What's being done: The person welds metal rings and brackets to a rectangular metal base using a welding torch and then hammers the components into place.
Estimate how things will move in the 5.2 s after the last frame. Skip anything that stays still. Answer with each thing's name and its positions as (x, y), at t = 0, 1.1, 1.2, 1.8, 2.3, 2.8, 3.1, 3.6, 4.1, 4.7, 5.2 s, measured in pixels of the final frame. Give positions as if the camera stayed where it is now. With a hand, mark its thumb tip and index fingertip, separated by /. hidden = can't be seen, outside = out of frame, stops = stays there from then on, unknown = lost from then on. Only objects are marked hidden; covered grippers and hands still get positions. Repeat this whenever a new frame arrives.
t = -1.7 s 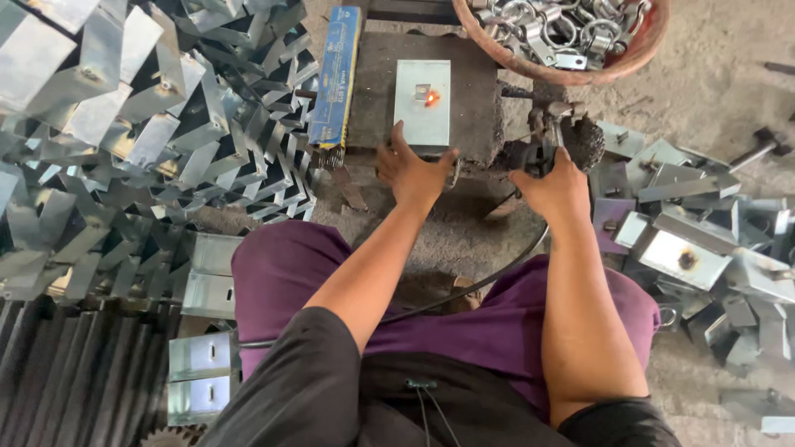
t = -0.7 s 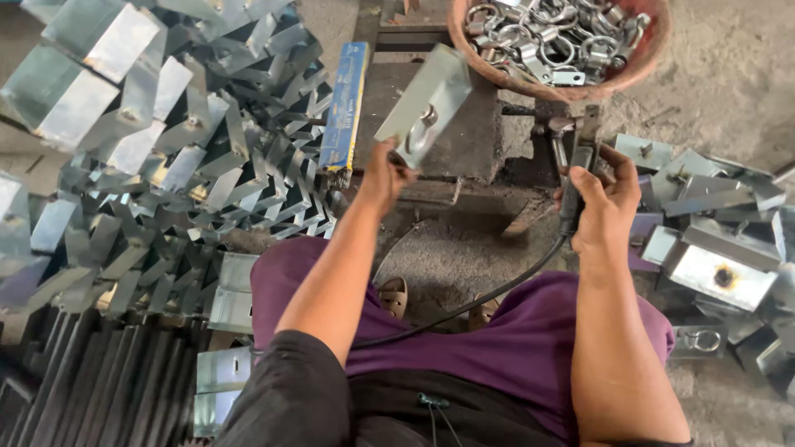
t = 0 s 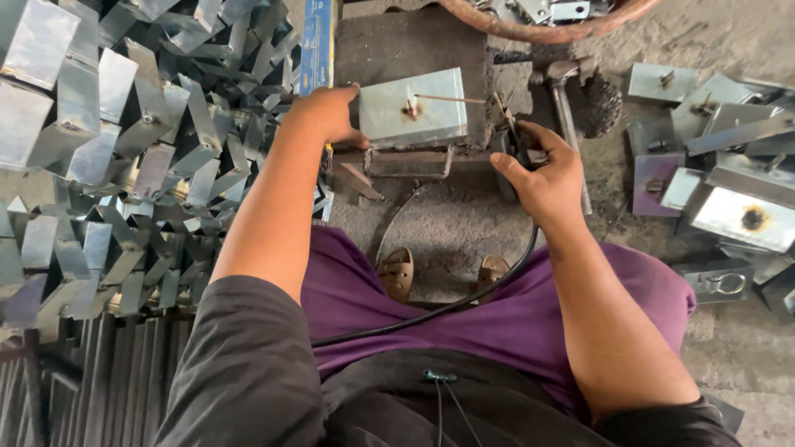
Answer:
black welding electrode holder with cable: (512, 151) (513, 145) (513, 144) (507, 144) (529, 126) (378, 196) (377, 171) (378, 167) (379, 168) (385, 166) (374, 163)
left hand: (365, 151)/(354, 83) (370, 145)/(357, 78) (370, 145)/(358, 77) (369, 144)/(355, 74) (423, 161)/(405, 154) (488, 197)/(496, 178) (417, 141)/(448, 128) (434, 137)/(434, 104) (459, 145)/(449, 110) (456, 151)/(444, 114) (473, 171)/(460, 133)
right hand: (495, 157)/(519, 126) (509, 147)/(512, 131) (509, 148)/(511, 130) (497, 155)/(512, 123) (528, 146)/(547, 97) (386, 230)/(380, 191) (385, 202)/(377, 161) (384, 198)/(384, 155) (388, 200)/(385, 157) (392, 199)/(393, 155) (388, 196)/(379, 151)

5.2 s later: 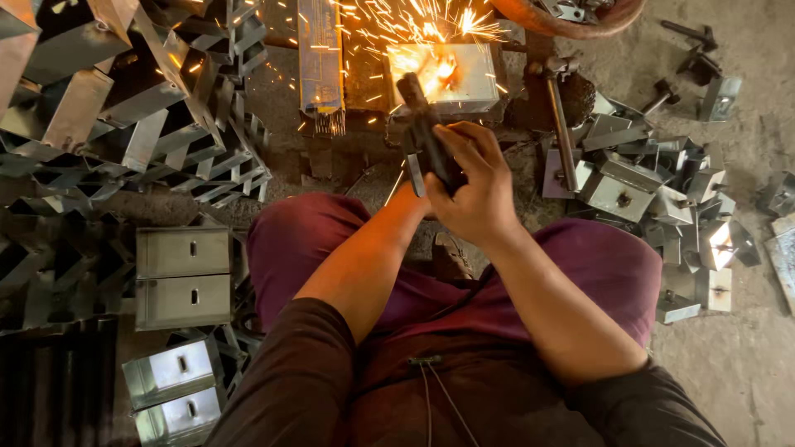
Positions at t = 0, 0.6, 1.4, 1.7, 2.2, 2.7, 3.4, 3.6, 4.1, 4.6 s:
rectangular metal box with ring attached: (443, 77) (432, 80) (509, 131) (646, 262) (621, 333) stops
black welding electrode holder with cable: (427, 137) (669, 226) (581, 271) hidden hidden hidden hidden hidden hidden (646, 258)
rectangular slotted metal box: (170, 370) (170, 370) (170, 370) (170, 370) (170, 370) (170, 370) (112, 359) (94, 372) (98, 266) (450, 85)
left hand: (462, 160)/(456, 122) (409, 112)/(395, 38) (541, 162)/(600, 130) (655, 305)/(734, 245) (355, 122)/(345, 100) (152, 278)/(141, 282) (205, 310)/(193, 317) (161, 311)/(156, 328) (53, 216)/(49, 263) (447, 165)/(426, 149)
right hand: (434, 174)/(442, 125) (701, 222)/(654, 211) (569, 266)/(553, 282) (565, 264)/(556, 280) (678, 212)/(651, 228) (340, 126)/(353, 139) (323, 146)/(331, 153) (329, 143)/(337, 152) (382, 128)/(383, 132) (566, 82)/(559, 93)

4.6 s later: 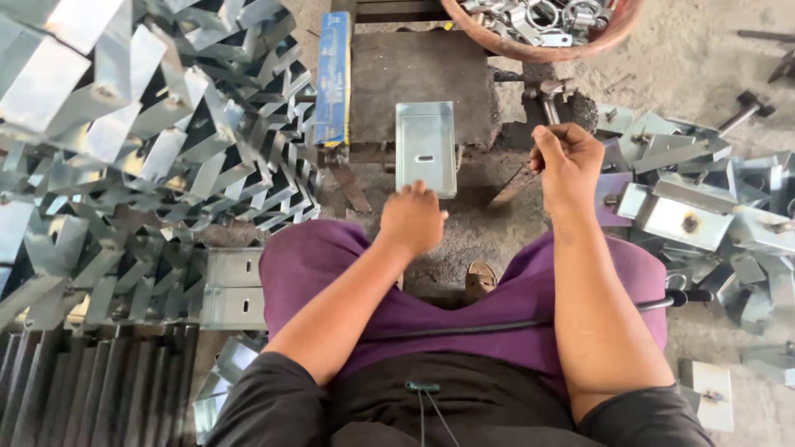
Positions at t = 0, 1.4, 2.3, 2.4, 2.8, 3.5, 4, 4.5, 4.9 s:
rectangular slotted metal box: (426, 149) (422, 165) (422, 165) (422, 165) (427, 167) stops
metal ring with bracket: hidden (537, 58) (416, 135) (418, 134) (424, 140) (426, 137) (424, 140) (424, 148) (419, 149)
metal-handled hammer: (550, 109) (550, 109) (538, 130) (539, 125) (587, 47) (517, 144) (455, 180) (541, 149) (495, 152)
left hand: (445, 215)/(426, 202) (524, 79)/(505, 78) (418, 104)/(410, 103) (422, 108)/(415, 103) (427, 110)/(422, 113) (427, 107)/(422, 107) (429, 119)/(426, 116) (410, 125)/(405, 118) (407, 127)/(400, 120)
right hand: (538, 129)/(536, 139) (526, 136)/(554, 113) (544, 168)/(553, 152) (541, 164)/(552, 151) (580, 125)/(579, 138) (532, 209)/(535, 204) (476, 225)/(480, 221) (529, 206)/(529, 193) (511, 195)/(519, 187)

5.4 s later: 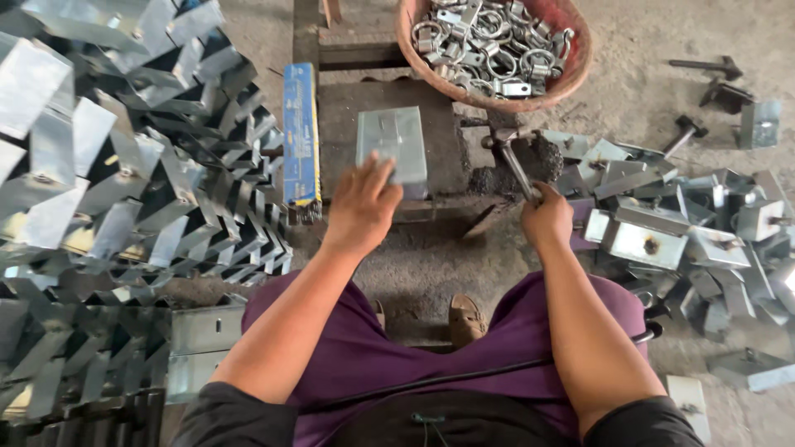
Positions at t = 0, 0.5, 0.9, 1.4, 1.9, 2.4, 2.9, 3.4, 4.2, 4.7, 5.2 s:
black welding electrode holder with cable: (650, 330) (648, 328) (647, 326) (645, 324) (586, 165) (478, 178) (459, 187) (457, 187) (456, 189) (475, 186) (494, 183)
rectangular slotted metal box: (391, 149) (385, 143) (400, 149) (394, 145) (389, 143) (386, 144) (388, 147) (392, 150) (392, 151) (382, 151) (372, 150)
metal ring with bracket: (388, 129) (376, 129) (397, 131) (389, 130) (385, 130) (377, 131) (380, 133) hidden hidden hidden (370, 140)
left hand: (394, 197)/(392, 189) (389, 148)/(387, 124) (398, 131)/(395, 119) (390, 132)/(386, 123) (380, 125)/(375, 116) (383, 129)/(374, 121) (383, 128)/(374, 121) (382, 126)/(375, 118) (381, 127)/(377, 118) (383, 118)/(377, 110) (333, 137)/(324, 126)
right hand: (531, 200)/(535, 181) (540, 200)/(554, 179) (672, 267)/(691, 262) (642, 297)/(643, 286) (632, 159)/(590, 151) (452, 202)/(484, 165) (435, 217)/(471, 171) (437, 216)/(466, 170) (436, 216)/(464, 172) (441, 208)/(475, 167) (491, 183)/(488, 176)

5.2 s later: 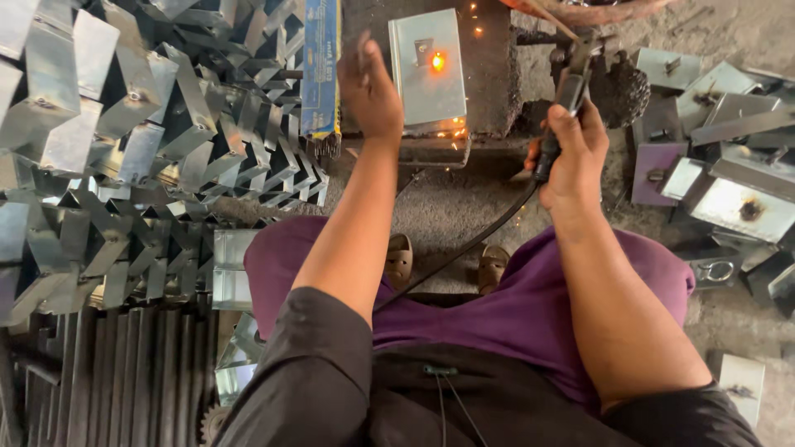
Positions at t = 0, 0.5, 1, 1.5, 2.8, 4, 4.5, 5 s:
black welding electrode holder with cable: (563, 109) (571, 130) (663, 122) (599, 125) (531, 135) (539, 137) (540, 138) (589, 130)
rectangular slotted metal box: (427, 68) (427, 68) (401, 63) (452, 82) (450, 92) (465, 87) (465, 85) (474, 108)
metal ring with bracket: (424, 56) (424, 56) (398, 53) (441, 52) hidden hidden hidden (473, 95)
left hand: (377, 51)/(369, 38) (466, 117)/(392, 86) (354, 124)/(427, 120) (421, 122)/(394, 66) (399, 134)/(391, 66) (400, 132)/(395, 65) (398, 129)/(393, 61) (458, 186)/(453, 168)
right hand: (559, 108)/(558, 99) (588, 109)/(560, 125) (676, 102)/(666, 104) (584, 134)/(598, 113) (516, 155)/(537, 124) (528, 153)/(543, 124) (532, 152)/(540, 127) (582, 151)/(603, 97)

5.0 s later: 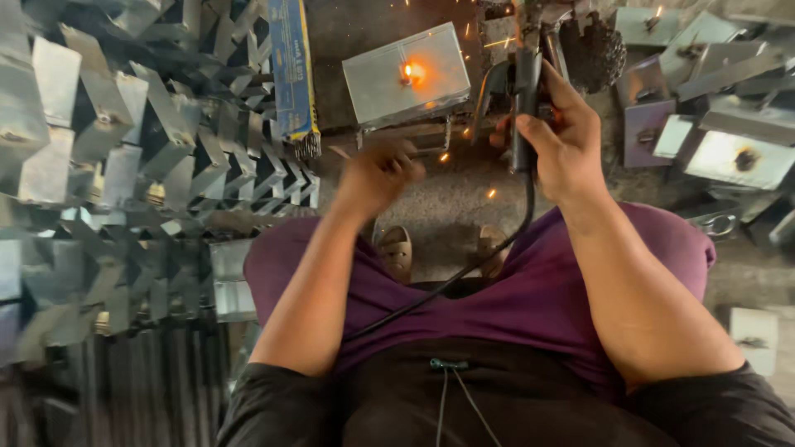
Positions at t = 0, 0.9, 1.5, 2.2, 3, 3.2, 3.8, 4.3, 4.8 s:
black welding electrode holder with cable: (523, 97) (298, 203) (302, 197) (300, 194) (375, 168) (586, 141) (763, 319) (765, 283) (765, 283)
rectangular slotted metal box: (406, 76) (406, 76) (406, 76) (406, 76) (406, 76) (400, 75) (472, 67) outside outside
metal ring with bracket: (407, 73) (407, 73) (407, 73) (407, 73) (407, 73) (406, 64) (495, 58) outside hidden
left hand: (413, 169)/(407, 152) (450, 222)/(455, 204) (453, 224)/(457, 199) (450, 221)/(448, 203) (443, 203)/(442, 173) (399, 116)/(366, 70) (441, 100)/(462, 20) (772, 250)/outside (477, 141)/(471, 105)
right hand: (518, 118)/(532, 61) (412, 187)/(407, 146) (419, 182)/(417, 143) (419, 183)/(416, 143) (474, 158)/(474, 116) (694, 102)/(651, 90) (712, 296)/(689, 291) (684, 283)/(670, 305) outside/(786, 244)

